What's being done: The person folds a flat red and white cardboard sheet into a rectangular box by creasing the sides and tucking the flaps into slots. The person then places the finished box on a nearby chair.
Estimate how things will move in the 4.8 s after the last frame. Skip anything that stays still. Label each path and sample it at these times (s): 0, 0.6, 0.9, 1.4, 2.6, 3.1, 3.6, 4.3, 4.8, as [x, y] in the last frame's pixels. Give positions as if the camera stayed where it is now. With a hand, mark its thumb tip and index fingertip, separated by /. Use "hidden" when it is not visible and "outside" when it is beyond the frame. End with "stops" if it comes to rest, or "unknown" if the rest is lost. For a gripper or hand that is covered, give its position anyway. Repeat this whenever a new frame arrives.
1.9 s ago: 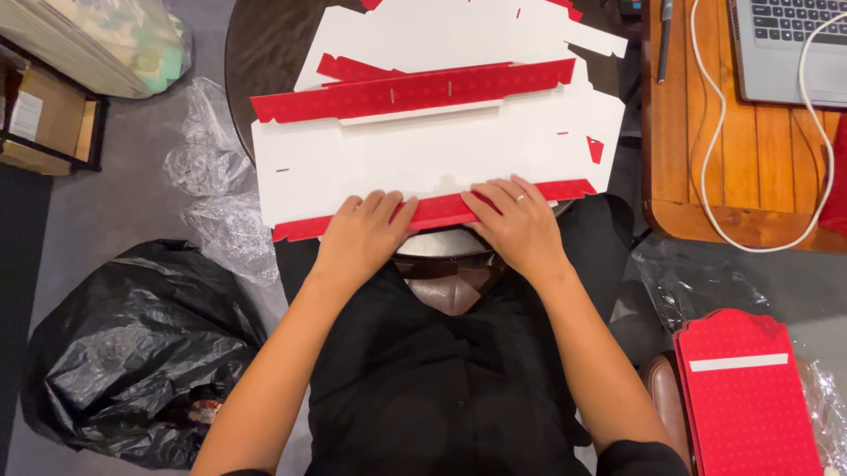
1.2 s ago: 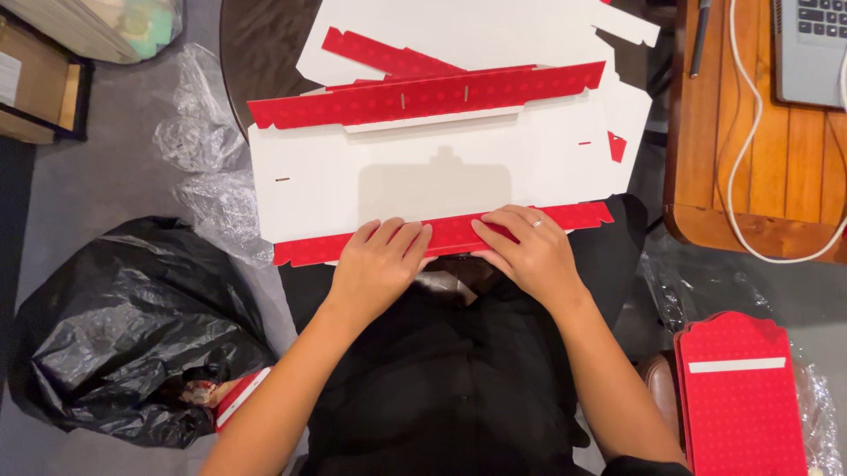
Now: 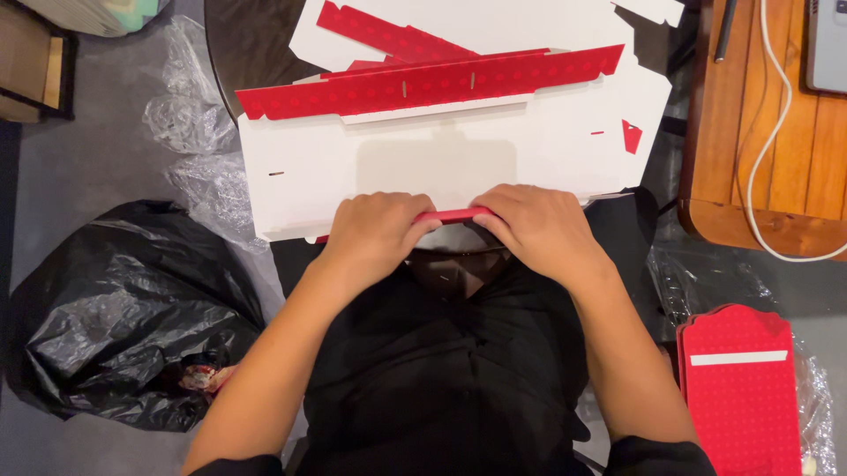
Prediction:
red and white cardboard box sheet: [434, 156] [434, 150] [434, 145] [434, 151] [428, 156] [463, 178] [496, 152] [468, 186] [465, 214]
left hand: [439, 222]/[427, 219] [438, 219]/[407, 214] [425, 221]/[387, 217] [421, 223]/[382, 223] [397, 233]/[399, 225] [516, 281]/[488, 244] [436, 122]/[377, 19] [398, 120]/[401, 32] [402, 107]/[411, 75]
right hand: [477, 218]/[481, 207] [453, 222]/[468, 207] [482, 215]/[524, 201] [485, 216]/[515, 200] [508, 211]/[534, 172] [540, 185]/[623, 124] [576, 167]/[644, 99] [537, 141]/[585, 51] [536, 126]/[540, 73]

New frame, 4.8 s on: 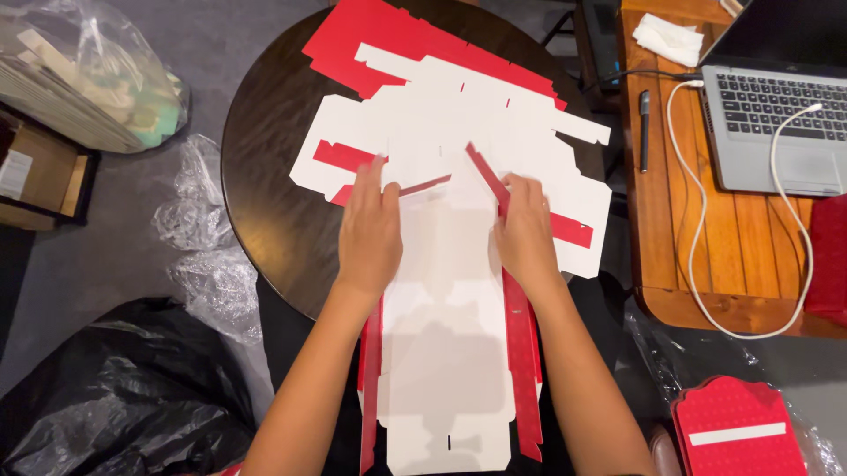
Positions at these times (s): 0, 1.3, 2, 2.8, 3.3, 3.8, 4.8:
red and white cardboard box sheet: [447, 304] [445, 315] [445, 317] [441, 320] [439, 318] [438, 315] [443, 295]
left hand: [384, 212]/[391, 185] [435, 195]/[429, 195] [428, 213]/[439, 187] [426, 215]/[441, 200] [381, 240]/[371, 181] [372, 240]/[366, 178] [372, 255]/[352, 194]
right hand: [506, 220]/[503, 177] [463, 204]/[470, 206] [462, 207]/[467, 205] [459, 209]/[458, 198] [491, 215]/[501, 178] [489, 232]/[499, 199] [519, 256]/[544, 197]

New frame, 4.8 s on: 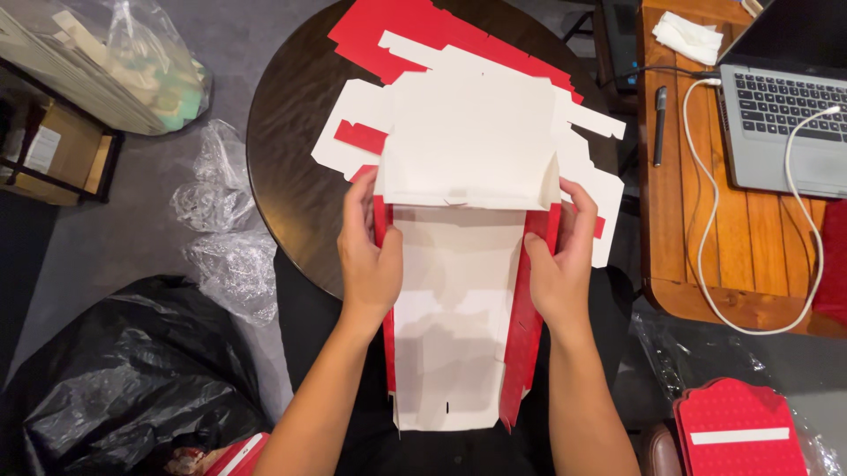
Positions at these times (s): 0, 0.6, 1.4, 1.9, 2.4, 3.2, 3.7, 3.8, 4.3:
red and white cardboard box sheet: [457, 271] [459, 275] [458, 279] [456, 279] [453, 276] [450, 282] [449, 281] [449, 282] [445, 293]
left hand: [390, 229]/[374, 167] [394, 241]/[386, 190] [396, 245]/[396, 205] [404, 224]/[399, 197] [390, 209]/[393, 182] [388, 211]/[389, 191] [386, 213]/[376, 162] [384, 210]/[381, 168] [382, 216]/[388, 182]
right hand: [533, 238]/[561, 180] [531, 248]/[560, 201] [521, 249]/[532, 200] [517, 237]/[534, 212] [518, 227]/[524, 187] [516, 227]/[523, 201] [514, 227]/[547, 161] [512, 223]/[533, 170] [511, 230]/[518, 190]

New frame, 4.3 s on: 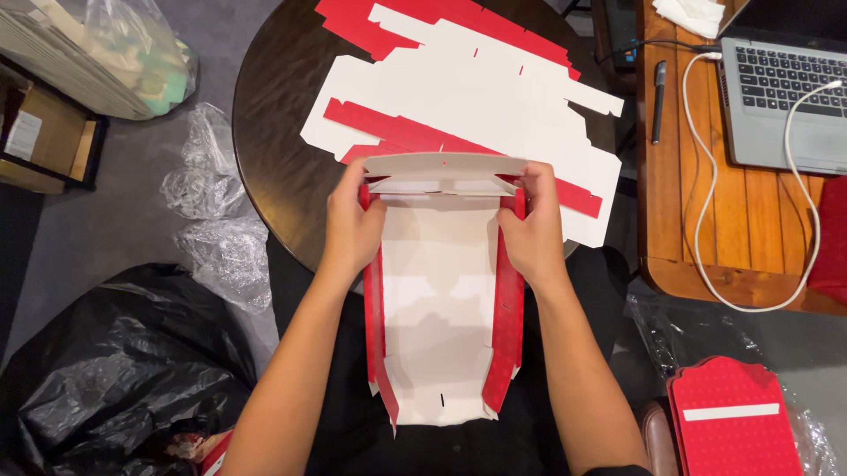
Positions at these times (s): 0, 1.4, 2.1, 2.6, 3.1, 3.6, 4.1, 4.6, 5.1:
red and white cardboard box sheet: [441, 275] [442, 283] [441, 283] [444, 298] [445, 295] [439, 279] [451, 269] stops
left hand: [375, 198]/[380, 163] [382, 204]/[405, 199] [454, 220]/[435, 171] [437, 252]/[423, 194] [443, 249]/[430, 188] [387, 207]/[358, 135] [401, 209]/[359, 144] [398, 203]/[387, 125] [394, 197]/[389, 169]
right hand: [507, 211]/[514, 170] [516, 202]/[499, 207] [488, 208]/[510, 158] [494, 260]/[518, 201] [489, 243]/[516, 198] [492, 227]/[526, 192] [512, 215]/[546, 171] [523, 218]/[551, 157] [516, 210]/[533, 180]

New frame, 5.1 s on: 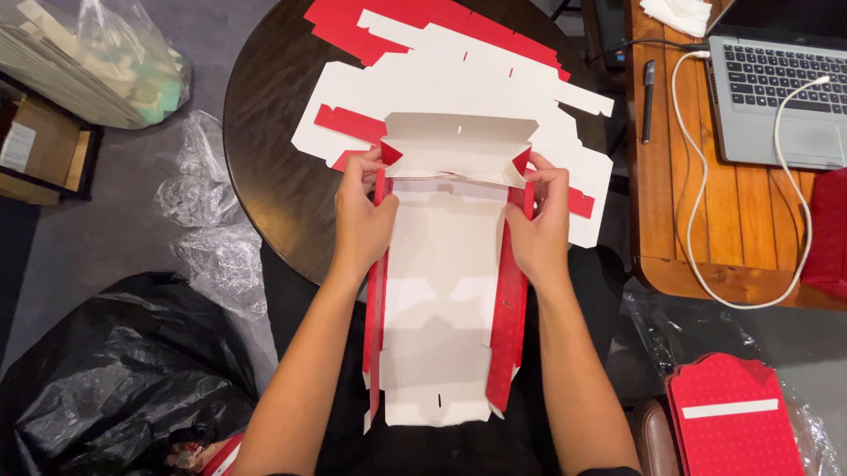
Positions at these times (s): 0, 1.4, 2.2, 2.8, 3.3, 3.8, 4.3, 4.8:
red and white cardboard box sheet: [447, 264] [433, 291] [445, 287] [447, 281] [546, 296] [532, 310] [541, 307] [540, 301]
left hand: [388, 198]/[382, 170] [373, 208]/[355, 180] [377, 223]/[379, 192] [398, 240]/[377, 186] [483, 279]/[466, 236] [488, 294]/[479, 256] [481, 289]/[480, 254] [480, 288]/[475, 253]
right hand: [511, 210]/[527, 178] [487, 228]/[526, 172] [494, 218]/[497, 195] [512, 215]/[517, 187] [511, 361]/[537, 291] [517, 361]/[490, 269] [529, 356]/[482, 279] [531, 352]/[469, 279]

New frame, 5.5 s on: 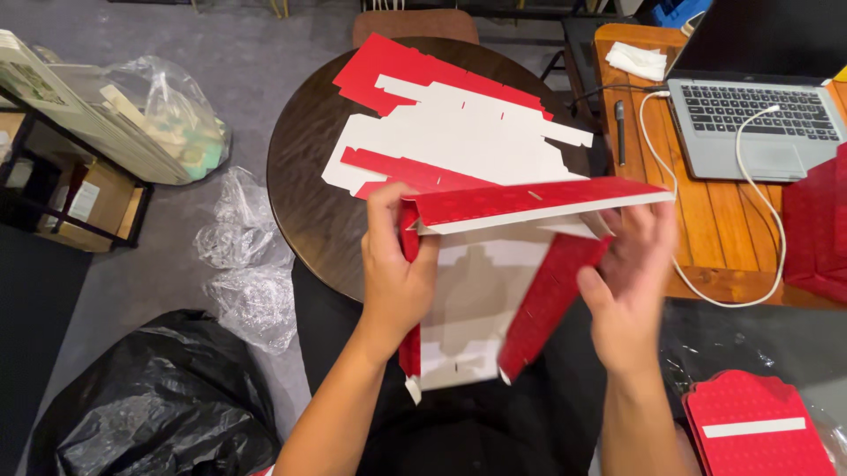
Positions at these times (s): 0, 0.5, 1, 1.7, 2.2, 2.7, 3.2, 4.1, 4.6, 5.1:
red and white cardboard box sheet: [496, 275] [493, 287] [478, 288] [465, 294] [460, 289] [460, 294] [452, 292] stops
left hand: [433, 220]/[413, 192] [442, 249]/[424, 202] [430, 234]/[423, 206] [396, 226]/[391, 221] [387, 228]/[372, 223] [413, 230]/[397, 206] [405, 231]/[370, 221] [507, 245]/[512, 245] [502, 249]/[502, 229] [427, 276]/[431, 255]
right hand: [585, 273]/[656, 211] [597, 231]/[608, 186] [564, 218]/[571, 191] [524, 255]/[553, 212] [514, 273]/[565, 206] [495, 250]/[500, 202] [488, 242]/[496, 203] [479, 239]/[489, 202] [479, 241]/[493, 197] [485, 240]/[496, 207]

